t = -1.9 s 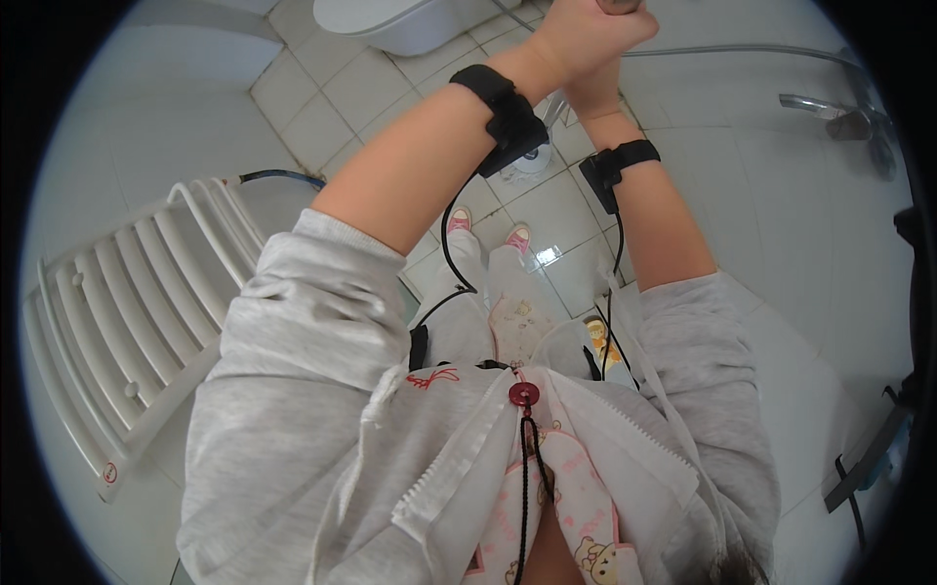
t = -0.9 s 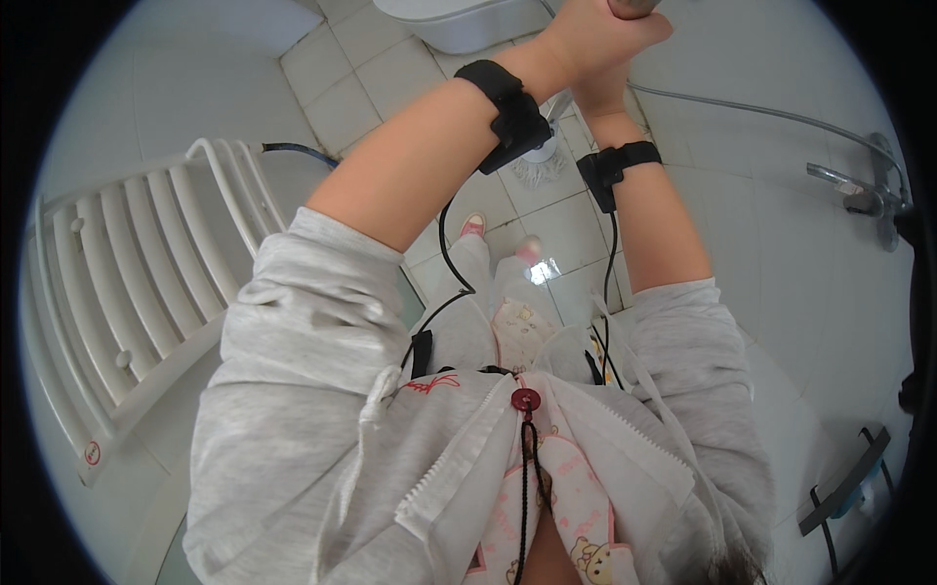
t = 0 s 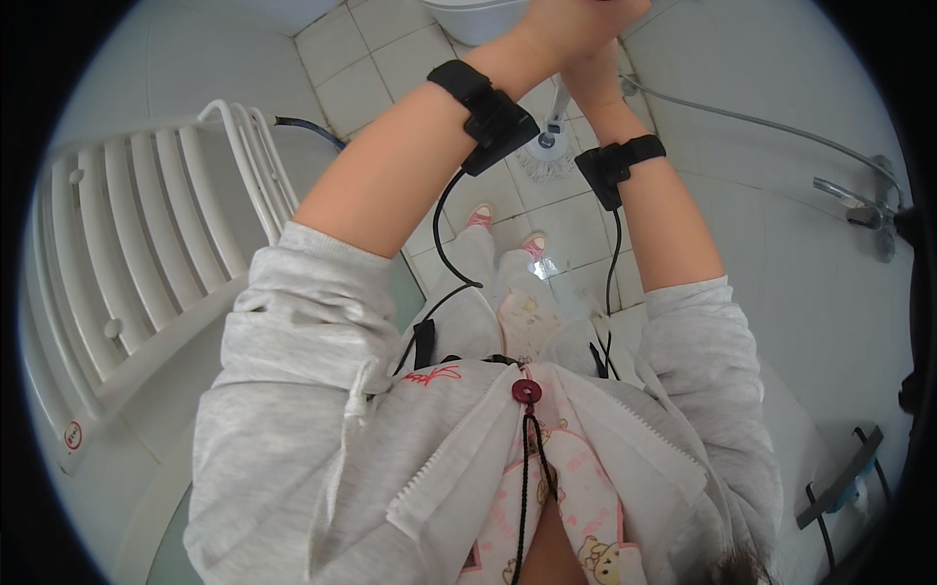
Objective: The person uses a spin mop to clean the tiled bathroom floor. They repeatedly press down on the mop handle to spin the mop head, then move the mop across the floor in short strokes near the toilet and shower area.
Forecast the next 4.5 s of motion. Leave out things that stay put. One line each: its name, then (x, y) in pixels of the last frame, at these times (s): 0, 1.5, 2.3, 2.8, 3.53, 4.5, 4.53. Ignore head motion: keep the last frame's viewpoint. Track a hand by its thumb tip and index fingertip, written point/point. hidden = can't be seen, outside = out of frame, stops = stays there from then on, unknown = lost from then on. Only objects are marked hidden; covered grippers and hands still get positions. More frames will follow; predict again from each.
spin mop with gray and steel handle: (562, 98) (582, 123) (602, 100) (620, 127) (636, 176) (743, 318) (745, 322)
left hand: outside/(612, 10) (687, 50)/(668, 51) (683, 16)/(671, 24) (705, 92)/(691, 86) (708, 186)/(699, 172) (797, 351)/(790, 335) (802, 354)/(795, 338)
right hand: (544, 24)/outside (578, 50)/(595, 28) (586, 47)/(596, 32) (617, 70)/(625, 58) (627, 153)/(641, 121) (664, 248)/(675, 221) (663, 251)/(672, 225)

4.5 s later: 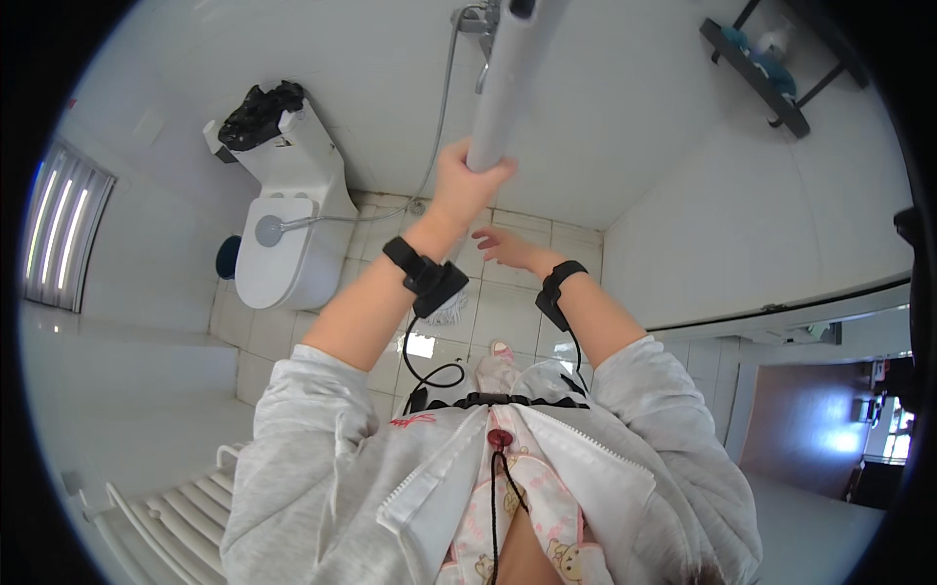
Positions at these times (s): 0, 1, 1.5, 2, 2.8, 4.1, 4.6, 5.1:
spin mop with gray and steel handle: (467, 219) (469, 207) (476, 213) (456, 231) (408, 260) (454, 244) (476, 249) (462, 236)
left hand: (510, 163)/(499, 170) (470, 41)/(469, 62) (379, 82)/(377, 100) (268, 95)/(170, 77) (220, 289)/(208, 270) (363, 136)/(370, 130) (396, 130)/(407, 112) (425, 121)/(423, 128)
right hand: (486, 253)/(474, 238) (476, 227)/(470, 258) (484, 224)/(482, 230) (482, 242)/(480, 247) (464, 249)/(464, 252) (468, 261)/(468, 267) (475, 249)/(475, 258) (474, 252)/(470, 260)

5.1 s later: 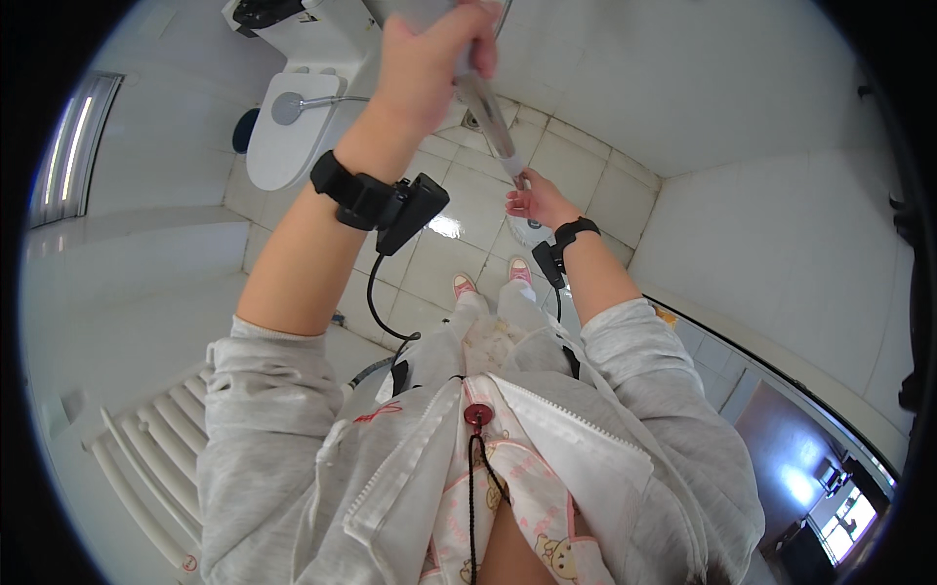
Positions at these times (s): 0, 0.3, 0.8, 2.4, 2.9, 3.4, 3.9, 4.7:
spin mop with gray and steel handle: (512, 165) (520, 141) (481, 163) (443, 158) (448, 162) (453, 172) (470, 108) (493, 181)
left hand: (484, 9)/(480, 19) outside/(442, 20) (315, 6)/(320, 34) (283, 5)/(289, 38) (240, 32)/(297, 30) (254, 88)/(271, 83) (262, 58)/(312, 40) (501, 59)/(488, 28)
right hand: (523, 173)/(516, 181) (538, 202)/(538, 201) (519, 210)/(517, 219) (511, 220)/(510, 222) (524, 222)/(521, 223) (534, 216)/(534, 212) (540, 204)/(543, 196) (447, 114)/(467, 116)

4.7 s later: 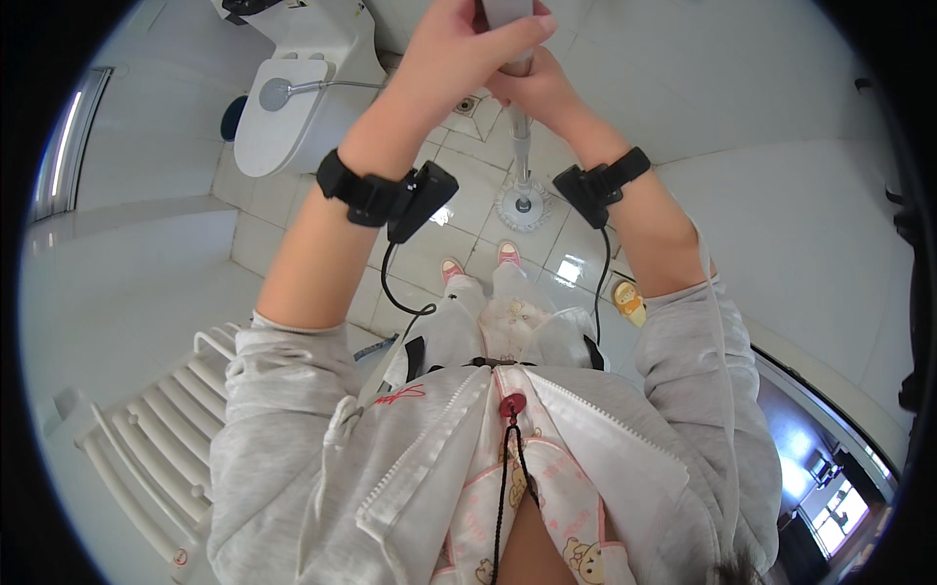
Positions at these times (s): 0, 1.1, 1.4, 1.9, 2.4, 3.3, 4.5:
spin mop with gray and steel handle: (521, 143) (521, 163) (528, 166) (532, 165) (530, 167) (532, 168) (525, 161)
left hand: (549, 22)/outside (587, 6)/(564, 9) (608, 38)/(592, 11) (590, 9)/outside outside outside (569, 36)/(555, 30)
right hand: (471, 79)/(490, 83) (506, 79)/(511, 59) (511, 118)/(506, 98) (500, 81)/(505, 66) (494, 67)/(501, 56) (500, 86)/(504, 76) (490, 101)/(500, 82)

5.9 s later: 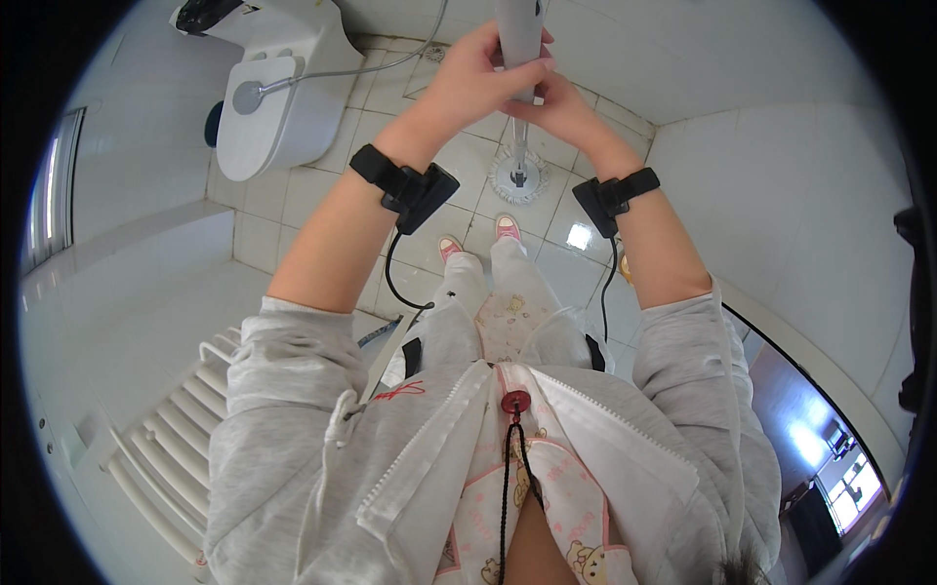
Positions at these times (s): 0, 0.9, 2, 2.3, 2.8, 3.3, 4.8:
spin mop with gray and steel handle: (520, 133) (516, 133) (507, 149) (500, 155) (472, 160) (479, 157) (525, 129)
left hand: (552, 70)/(548, 45) (547, 97)/(539, 91) (480, 88)/(466, 96) (404, 95)/(400, 104) (319, 121)/(332, 115) (325, 109)/(344, 99) (541, 87)/(532, 89)
right hand: (499, 109)/(504, 73) (504, 121)/(506, 98) (558, 188)/(557, 190) (547, 187)/(548, 181) (538, 184)/(535, 173) (528, 182)/(535, 180) (541, 175)/(550, 173)

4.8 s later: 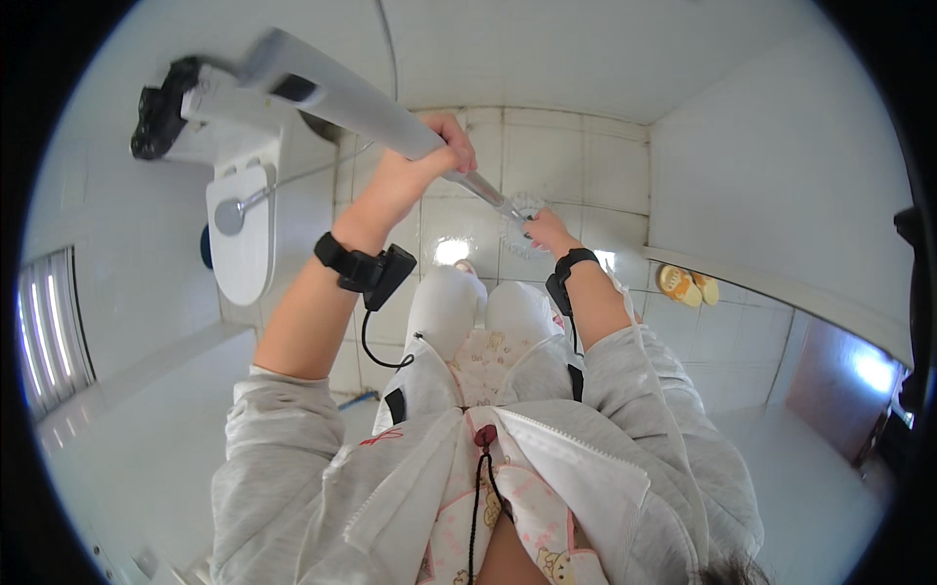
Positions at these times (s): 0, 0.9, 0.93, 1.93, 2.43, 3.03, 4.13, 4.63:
spin mop with gray and steel handle: (488, 192) (520, 252) (521, 254) (565, 284) (625, 350) (602, 350) (502, 283) (414, 289)
left hand: (461, 157)/(456, 161) (540, 240)/(540, 216) (540, 240)/(540, 214) (577, 268)/(579, 245) (632, 348)/(640, 326) (621, 333)/(629, 314) (545, 320)/(528, 360) (320, 398)/(325, 378)
right hand: (528, 227)/(537, 221) (550, 216)/(549, 227) (544, 216)/(544, 228) (543, 207)/(534, 229) (566, 247)/(559, 262) (810, 418)/(803, 381) (503, 245)/(502, 241) (454, 259)/(460, 255)

